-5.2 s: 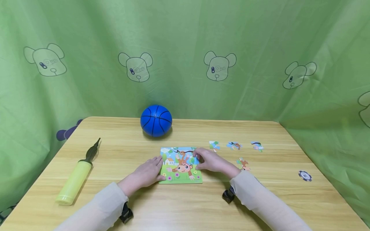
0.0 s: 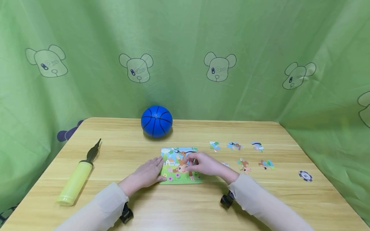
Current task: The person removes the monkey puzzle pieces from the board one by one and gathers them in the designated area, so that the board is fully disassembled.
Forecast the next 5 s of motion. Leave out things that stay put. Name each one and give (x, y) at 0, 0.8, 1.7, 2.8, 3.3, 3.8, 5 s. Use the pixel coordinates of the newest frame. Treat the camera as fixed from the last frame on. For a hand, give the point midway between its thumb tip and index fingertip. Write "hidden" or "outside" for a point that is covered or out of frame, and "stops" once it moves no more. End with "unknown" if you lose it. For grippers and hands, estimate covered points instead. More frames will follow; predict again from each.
green corner puzzle piece with two flowers: (168, 176) (168, 176) (168, 175) (180, 174) (211, 181) (227, 192) (224, 193)
right hand: (194, 166) (179, 170) (179, 171) (193, 166) (220, 174) (234, 183) (218, 172)

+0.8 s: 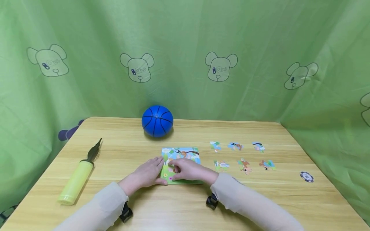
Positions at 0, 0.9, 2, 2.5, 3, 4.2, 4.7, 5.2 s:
green corner puzzle piece with two flowers: (168, 176) (169, 175) (180, 174) (212, 182) (227, 193) stops
right hand: (179, 170) (180, 171) (194, 166) (221, 174) (235, 183) (219, 172) (199, 172) (195, 173)

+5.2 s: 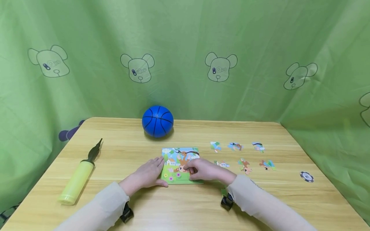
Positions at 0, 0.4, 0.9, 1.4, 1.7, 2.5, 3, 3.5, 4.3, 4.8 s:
green edge puzzle piece with pink flower: (182, 177) (182, 177) (182, 177) (182, 177) (182, 176) (186, 172) (212, 171) (236, 183) (256, 195) (255, 195)
right hand: (195, 173) (195, 174) (196, 174) (196, 171) (196, 169) (200, 167) (225, 166) (249, 176) (266, 187) (264, 183)

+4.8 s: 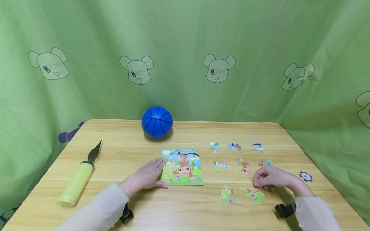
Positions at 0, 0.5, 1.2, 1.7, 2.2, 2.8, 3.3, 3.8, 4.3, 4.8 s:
green corner puzzle piece with monkey hand: (197, 178) (197, 178) (197, 178) (196, 178) (196, 178) (195, 174) (195, 173) (201, 171) (224, 167) (258, 172)
right hand: (263, 183) (238, 169) (207, 168) (201, 171) (201, 172) (203, 168) (204, 167) (212, 162) (237, 160) (266, 165)

